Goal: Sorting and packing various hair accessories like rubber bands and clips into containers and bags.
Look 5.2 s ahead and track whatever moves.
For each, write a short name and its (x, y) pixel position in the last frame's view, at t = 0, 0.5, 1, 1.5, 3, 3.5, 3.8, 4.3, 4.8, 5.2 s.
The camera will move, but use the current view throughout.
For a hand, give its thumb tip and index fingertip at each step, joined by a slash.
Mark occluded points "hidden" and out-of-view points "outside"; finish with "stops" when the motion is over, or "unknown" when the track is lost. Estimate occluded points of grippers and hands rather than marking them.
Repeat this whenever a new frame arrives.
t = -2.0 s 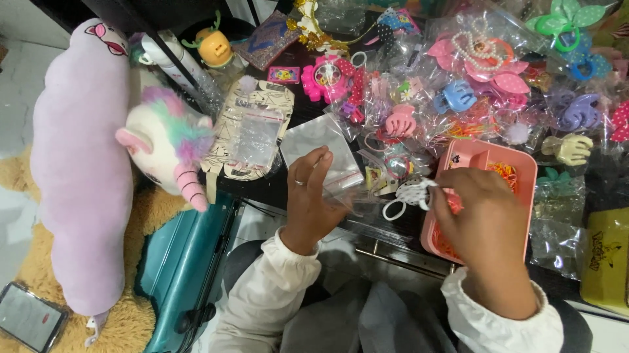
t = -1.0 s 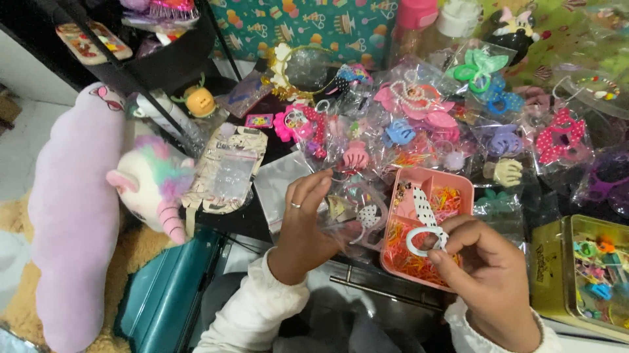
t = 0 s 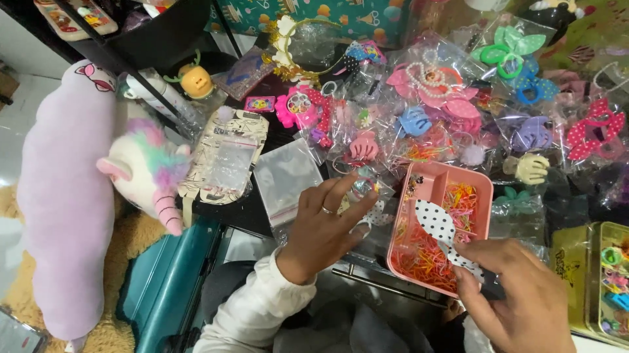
white polka-dot bow hair tie: (448, 245) (425, 233) (420, 236) (411, 226) (394, 254) (402, 259) (413, 238) (385, 240) stops
clear self-seal plastic bag: (378, 235) (387, 237) (395, 236) (396, 237) (401, 254) (408, 250) (413, 237) (388, 239) stops
left hand: (367, 221)/(375, 196) (373, 228)/(386, 204) (374, 233)/(386, 208) (383, 239)/(390, 209) (385, 252)/(396, 246) (384, 246)/(394, 238) (377, 239)/(384, 227) (357, 208)/(365, 215) (366, 222)/(386, 217) (360, 213)/(381, 219)
right hand: (458, 272)/(463, 251) (443, 261)/(436, 245) (432, 259)/(431, 243) (421, 248)/(424, 237) (420, 256)/(410, 251) (431, 242)/(427, 240) (463, 224)/(460, 221) (422, 254)/(409, 232) (414, 249)/(400, 238) (413, 257)/(397, 247)

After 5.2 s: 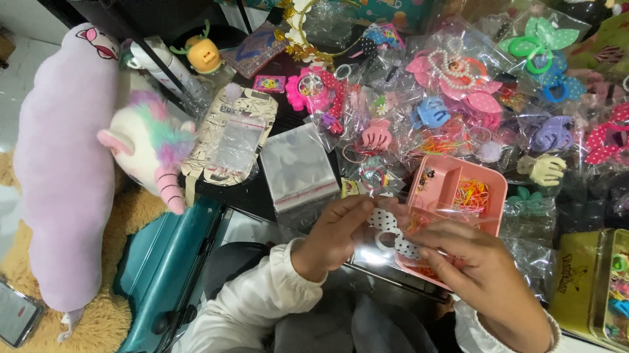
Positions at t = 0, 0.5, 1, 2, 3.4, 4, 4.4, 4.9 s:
white polka-dot bow hair tie: (395, 234) (391, 238) (401, 232) (380, 226) (283, 180) (274, 176) (319, 205) (347, 246)
white polka-dot bow hair tie: hidden hidden hidden hidden (374, 207) (383, 199) (448, 218) (467, 251)
clear self-seal plastic bag: (403, 231) (403, 232) (404, 230) (390, 219) (304, 171) (295, 168) (341, 200) (359, 239)
left hand: (373, 204)/(394, 212) (369, 201)/(396, 204) (375, 212)/(399, 204) (357, 194)/(383, 188) (266, 166)/(274, 148) (260, 162)/(269, 148) (306, 182)/(317, 175) (342, 223)/(358, 214)
right hand: (425, 252)/(408, 241) (421, 258)/(408, 249) (436, 240)/(426, 235) (450, 242)/(455, 205) (387, 217)/(390, 206) (395, 213)/(406, 215) (455, 232)/(468, 253) (474, 273)/(483, 273)

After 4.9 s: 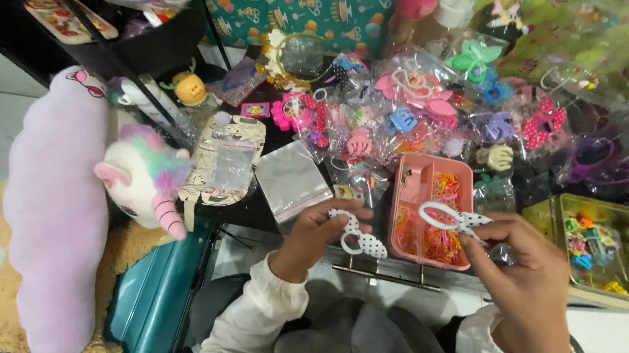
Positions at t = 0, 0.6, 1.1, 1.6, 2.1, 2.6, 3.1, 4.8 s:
white polka-dot bow hair tie: (356, 235) (357, 239) (353, 236) (362, 238) (367, 242) (383, 243) (390, 252) (364, 244)
white polka-dot bow hair tie: (457, 220) (412, 218) (406, 207) (395, 216) (382, 215) (379, 214) (381, 225) (395, 257)
clear self-seal plastic bag: (366, 227) (366, 234) (362, 229) (372, 234) (374, 236) (384, 237) (389, 235) (387, 232)
left hand: (349, 215)/(361, 207) (346, 217)/(363, 213) (340, 215)/(359, 210) (350, 216)/(367, 209) (354, 223)/(371, 207) (365, 221)/(379, 209) (333, 221)/(370, 214) (347, 222)/(376, 212)
right hand: (466, 238)/(473, 236) (429, 237)/(427, 233) (415, 224)/(423, 209) (419, 228)/(409, 220) (401, 230)/(397, 214) (400, 222)/(395, 204) (409, 227)/(402, 225) unknown

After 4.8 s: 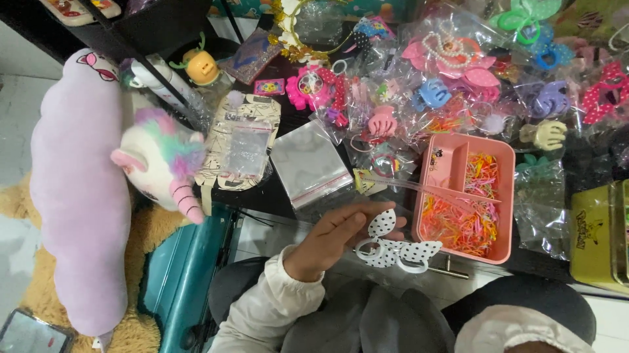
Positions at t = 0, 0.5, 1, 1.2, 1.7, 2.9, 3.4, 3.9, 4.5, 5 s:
white polka-dot bow hair tie: (379, 240) (375, 235) (368, 233) (370, 238) (366, 245) (371, 252) hidden hidden hidden hidden
white polka-dot bow hair tie: (413, 255) (410, 250) (403, 247) (404, 249) (398, 259) hidden hidden hidden hidden hidden
clear self-seal plastic bag: (405, 227) (402, 225) (398, 222) (392, 226) (386, 237) (373, 244) (366, 246) (366, 247) (365, 247) (353, 245)
left hand: (361, 215)/(393, 205) (359, 213)/(392, 202) (354, 213)/(386, 200) (359, 220)/(386, 203) (359, 217)/(379, 208) (367, 229)/(381, 232) (364, 238)/(372, 246) (363, 247)/(370, 242) (362, 239)/(369, 241) (344, 231)/(355, 228)

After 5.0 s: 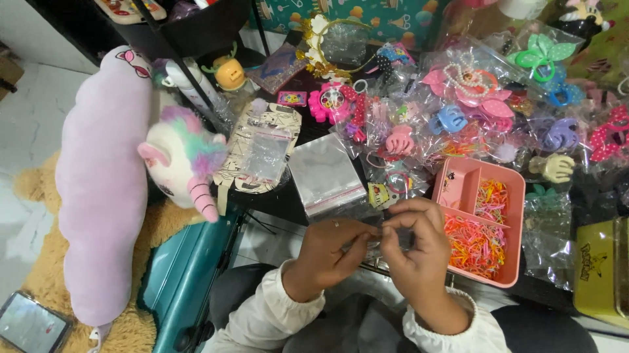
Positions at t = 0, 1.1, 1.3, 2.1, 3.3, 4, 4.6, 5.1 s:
white polka-dot bow hair tie: hidden hidden hidden hidden (377, 237) (370, 229) (358, 225) (362, 228)
white polka-dot bow hair tie: hidden hidden hidden hidden (399, 241) (388, 239) (378, 234) (381, 236)
clear self-seal plastic bag: (374, 251) (380, 255) (393, 255) (415, 253) (389, 236) (379, 229) (370, 226) (371, 228)
thin adhesive backing strip: hidden hidden hidden (439, 246) (446, 228) (506, 230) hidden hidden
left hand: (367, 236)/(377, 235) (380, 246)/(385, 250) (394, 252)/(399, 254) (403, 249)/(408, 248) (352, 223)/(361, 224) (328, 210)/(338, 209) (323, 209)/(333, 211) (323, 211)/(333, 213)
right hand: (389, 227)/(387, 227) (385, 246)/(385, 245) (399, 252)/(399, 254) (475, 239)/(472, 242) (535, 233)/(527, 234) (561, 237)/(553, 238) (466, 244)/(463, 245) (404, 276)/(403, 280)

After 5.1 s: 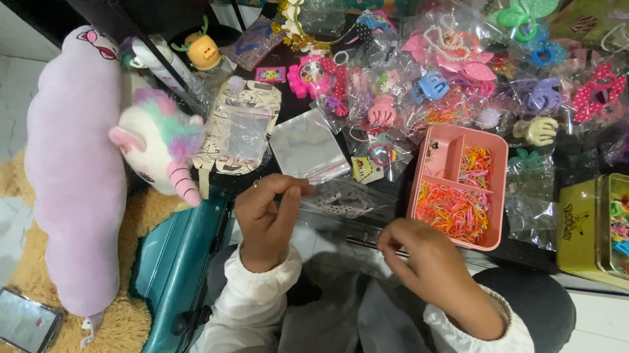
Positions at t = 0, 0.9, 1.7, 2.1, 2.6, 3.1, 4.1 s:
white polka-dot bow hair tie: (337, 201) (339, 200) (357, 223) (366, 229) (373, 231) (373, 229) (376, 234)
white polka-dot bow hair tie: (356, 208) (358, 208) (382, 233) (398, 242) (408, 240) (408, 239) (411, 243)
clear self-seal plastic bag: (346, 200) (349, 201) (367, 219) (383, 222) (391, 228) (392, 223) (396, 230)
left hand: (295, 186)/(307, 187) (301, 185)/(312, 185) (326, 197)/(338, 200) (357, 204)/(361, 187) (359, 199)/(363, 189) (356, 195)/(360, 189) (355, 206)/(359, 202)
right hand: (386, 248)/(385, 251) (385, 254)/(378, 250) (393, 245)/(407, 216) (420, 219)/(418, 214) (430, 207)/(430, 199) (433, 208)/(428, 199) (442, 222)/(434, 212)

